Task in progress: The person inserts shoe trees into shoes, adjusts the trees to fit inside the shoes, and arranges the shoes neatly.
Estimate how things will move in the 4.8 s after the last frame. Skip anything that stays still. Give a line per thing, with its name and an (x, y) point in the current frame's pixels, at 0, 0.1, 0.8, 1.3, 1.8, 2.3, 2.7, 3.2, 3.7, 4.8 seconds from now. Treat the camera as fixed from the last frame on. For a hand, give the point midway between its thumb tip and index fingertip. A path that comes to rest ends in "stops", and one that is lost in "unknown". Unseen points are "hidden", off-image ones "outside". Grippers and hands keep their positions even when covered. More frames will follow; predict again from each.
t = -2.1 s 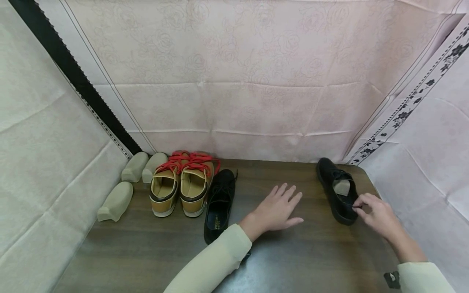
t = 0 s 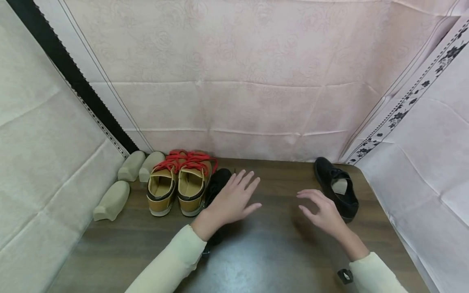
left hand: (259, 192) (254, 192) (233, 190) (222, 189) (211, 190) (202, 189) (190, 186) (177, 185) (166, 184) (129, 186)
right hand: (297, 202) (293, 202) (268, 200) (250, 199) (236, 198) (228, 197) stops

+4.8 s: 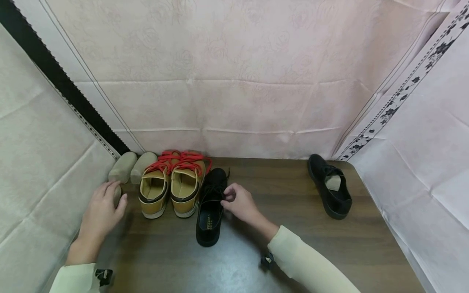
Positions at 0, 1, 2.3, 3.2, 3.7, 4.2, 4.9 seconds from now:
beige foam shoe tree: (116, 193) (107, 199) (107, 200) (107, 190) (112, 185) (125, 178) (146, 175)
left hand: (120, 189) (100, 202) (96, 209) (94, 198) (100, 193) (111, 187) (130, 185)

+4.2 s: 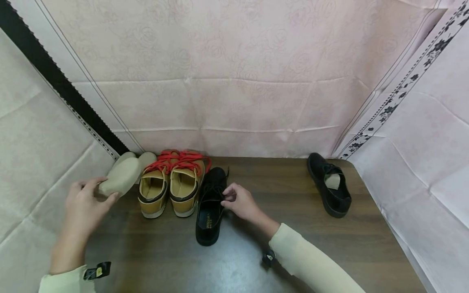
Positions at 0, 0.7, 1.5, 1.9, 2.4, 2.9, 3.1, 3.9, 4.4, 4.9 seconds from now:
beige foam shoe tree: (121, 177) (140, 176) (162, 184) (172, 189) (179, 195) (185, 200) (187, 203) (193, 210) (196, 212) (201, 212)
left hand: (110, 187) (129, 185) (150, 191) (160, 194) (166, 198) (172, 199) (174, 200) (185, 204) (192, 206) (198, 207)

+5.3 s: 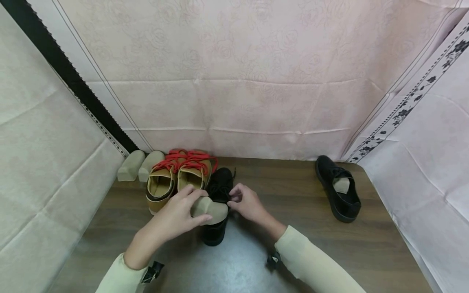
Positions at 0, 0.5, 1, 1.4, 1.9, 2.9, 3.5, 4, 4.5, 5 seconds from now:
left hand: (208, 207) (213, 208) (214, 209) (216, 210) (218, 209) (215, 208) stops

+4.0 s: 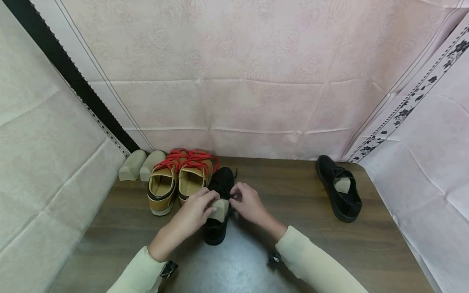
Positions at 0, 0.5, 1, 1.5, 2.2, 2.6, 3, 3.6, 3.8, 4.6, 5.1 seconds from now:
left hand: (217, 205) (216, 204) (216, 205) (216, 203) (215, 203) (215, 203) (214, 203) (219, 197) stops

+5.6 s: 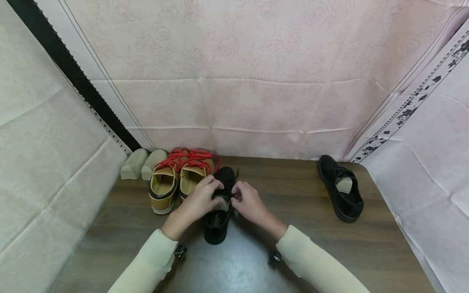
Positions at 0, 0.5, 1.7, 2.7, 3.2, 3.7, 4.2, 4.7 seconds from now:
left hand: (222, 195) (221, 195) (221, 194) (211, 185) (206, 186) stops
right hand: (230, 196) (230, 196) (229, 197) (220, 218) (213, 232) (211, 232) (213, 231) (218, 230)

